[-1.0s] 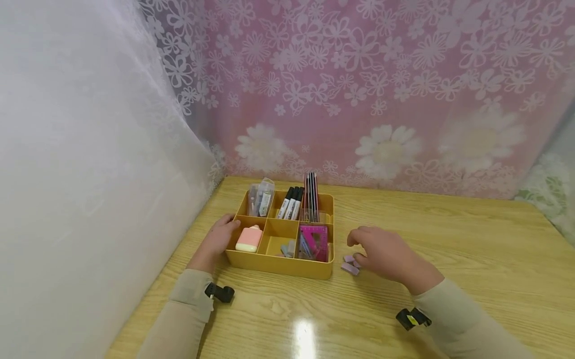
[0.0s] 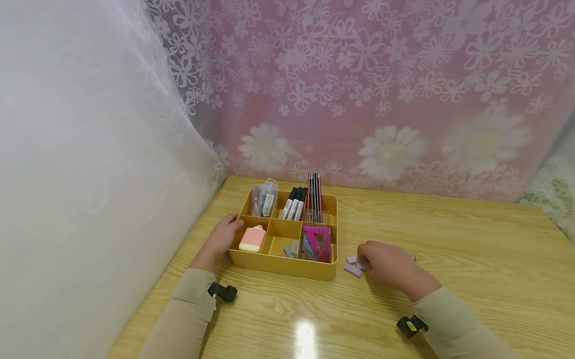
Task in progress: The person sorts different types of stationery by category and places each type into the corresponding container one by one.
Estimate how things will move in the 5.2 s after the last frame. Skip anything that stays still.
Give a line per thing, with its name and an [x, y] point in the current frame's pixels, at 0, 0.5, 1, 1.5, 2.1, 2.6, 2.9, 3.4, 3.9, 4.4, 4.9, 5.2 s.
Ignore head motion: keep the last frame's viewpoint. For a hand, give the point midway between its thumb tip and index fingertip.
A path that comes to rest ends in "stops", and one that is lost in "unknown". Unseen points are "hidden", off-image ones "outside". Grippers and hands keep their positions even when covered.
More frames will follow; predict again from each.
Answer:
small lilac eraser: [362, 265] [359, 259] [346, 246] [325, 241] [304, 236] [286, 236] [289, 240] [294, 246] stops
right hand: [371, 265] [362, 258] [348, 247] [329, 243] [306, 238] [289, 234] [293, 233] [326, 237] [354, 245] [358, 258] [358, 258] [357, 253]

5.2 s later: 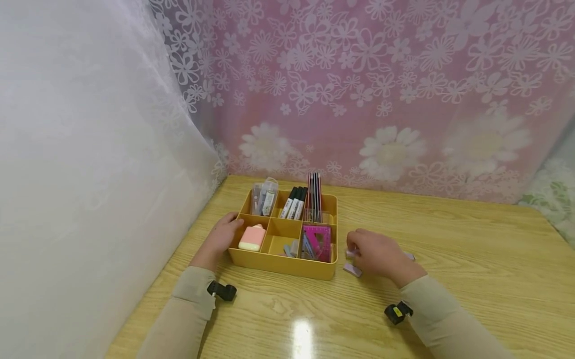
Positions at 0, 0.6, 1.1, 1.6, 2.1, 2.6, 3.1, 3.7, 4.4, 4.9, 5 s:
small lilac eraser: [351, 254] [339, 228] [304, 227] [285, 234] [279, 248] stops
small lilac eraser: [352, 269] [352, 269] [352, 269] [352, 269] [352, 269] [352, 269] [352, 269] [349, 268] [353, 257] [341, 241] [334, 240]
right hand: [357, 253] [346, 231] [310, 228] [292, 225] [302, 227] [339, 232] [354, 255] [355, 268] [361, 257] [350, 244] [343, 244]

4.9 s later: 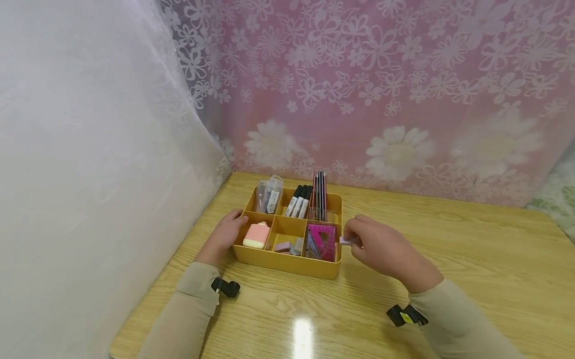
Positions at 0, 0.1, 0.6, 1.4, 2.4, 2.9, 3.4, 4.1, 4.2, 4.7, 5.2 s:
small lilac eraser: [347, 241] [339, 240] [299, 235] [290, 238] stops
purple eraser with dark edge: [411, 258] [411, 258] [411, 258] [411, 258] [411, 258] [411, 258] [409, 257] [385, 245] [376, 243] [332, 236] [301, 228]
right hand: [356, 244] [348, 244] [307, 237] [309, 228] [392, 240] [412, 258] [416, 259] [390, 246] [382, 245] [340, 235] [307, 229]

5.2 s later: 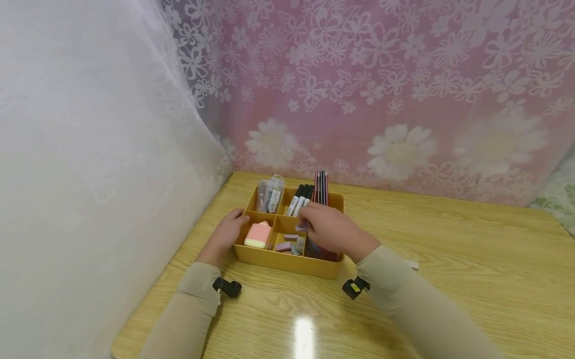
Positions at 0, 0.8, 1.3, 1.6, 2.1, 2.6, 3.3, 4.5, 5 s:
purple eraser with dark edge: [303, 227] [291, 238] stops
white eraser: [412, 265] [412, 265] [412, 265] [412, 265] [412, 265] [405, 263] [392, 256] [296, 230] [294, 244]
right hand: [309, 229] [309, 227] [353, 237] [378, 245] [409, 262] [411, 264] [396, 255] [303, 230] [301, 231]

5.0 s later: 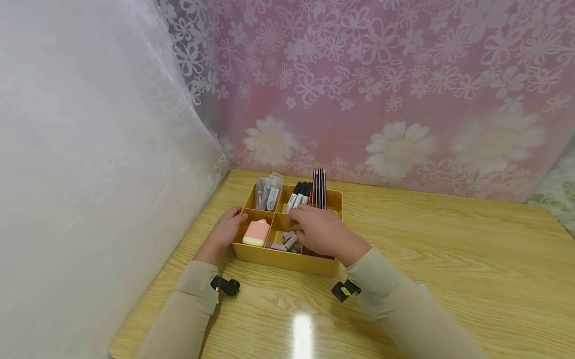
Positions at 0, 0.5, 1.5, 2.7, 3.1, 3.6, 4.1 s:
long gray eraser: [422, 288] [422, 288] [422, 288] [395, 264] [352, 249] [305, 237] hidden
right hand: [299, 230] [328, 235] [409, 273] [386, 261] [350, 241] [305, 228] unknown

